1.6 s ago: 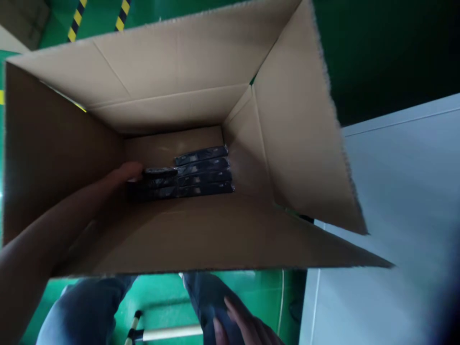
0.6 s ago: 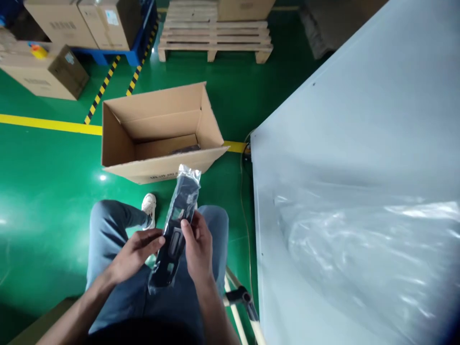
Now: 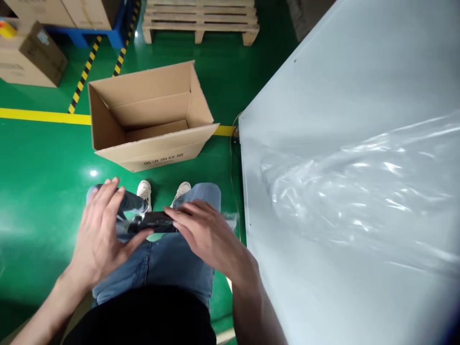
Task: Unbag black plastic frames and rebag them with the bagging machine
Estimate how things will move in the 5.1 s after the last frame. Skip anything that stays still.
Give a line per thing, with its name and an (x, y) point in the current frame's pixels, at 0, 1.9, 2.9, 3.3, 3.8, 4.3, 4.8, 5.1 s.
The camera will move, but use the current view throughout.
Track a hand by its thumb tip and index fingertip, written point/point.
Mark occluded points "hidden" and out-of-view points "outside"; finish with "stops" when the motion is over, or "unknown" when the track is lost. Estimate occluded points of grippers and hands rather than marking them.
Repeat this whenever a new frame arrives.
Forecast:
black plastic frame in clear bag: (160, 222) (179, 230) (182, 215) (175, 215) (160, 194) (140, 189) (132, 186) (135, 192)
left hand: (151, 227)/(133, 187) (159, 256)/(160, 246) (166, 247)/(166, 233) unknown
right hand: (176, 220)/(161, 209) (238, 189)/(231, 186) (205, 200)/(204, 201) (202, 200)/(202, 201) (160, 227)/(165, 226) (165, 227)/(168, 214) (157, 229)/(162, 236) (161, 229)/(168, 233)

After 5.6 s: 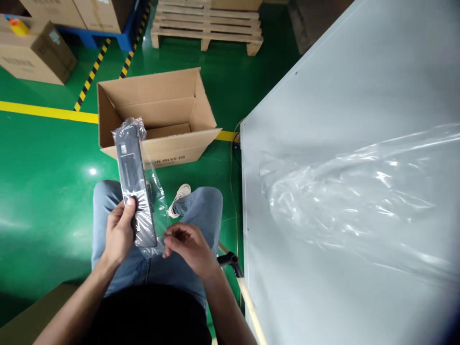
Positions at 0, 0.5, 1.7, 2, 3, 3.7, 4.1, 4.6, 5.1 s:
black plastic frame in clear bag: (135, 188) (146, 202) (156, 234) (164, 233) (142, 211) (133, 203) (129, 212) (127, 202) (133, 198)
left hand: (133, 197)/(138, 205) (144, 197)/(149, 211) (165, 210)/(166, 222) (174, 228)/(163, 216) (137, 195)/(153, 199) (110, 190)/(147, 186) (130, 196)/(131, 197) (131, 192)/(132, 195) (140, 189)/(136, 193)
right hand: (161, 237)/(164, 238) (167, 249)/(170, 245) unknown

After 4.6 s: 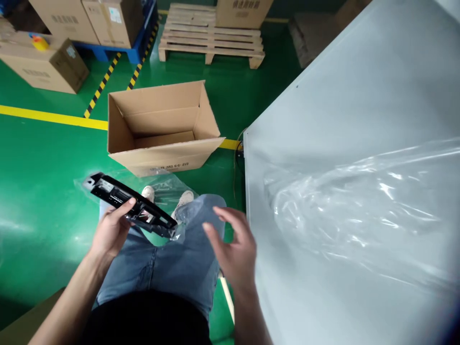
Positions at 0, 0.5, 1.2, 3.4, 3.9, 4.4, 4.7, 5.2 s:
black plastic frame in clear bag: (134, 206) (139, 202) (142, 197) (186, 212) (184, 223) (175, 215) (173, 203) (164, 182)
left hand: (138, 196)/(138, 199) (146, 194)/(142, 198) (142, 186)/(143, 186) (138, 209)/(142, 198) (151, 215)/(152, 202) (144, 211)/(145, 203) (141, 202)/(142, 195) (138, 179)/(139, 174)
right hand: (204, 221)/(209, 206) (175, 232)/(167, 237) (169, 243)/(163, 240) unknown

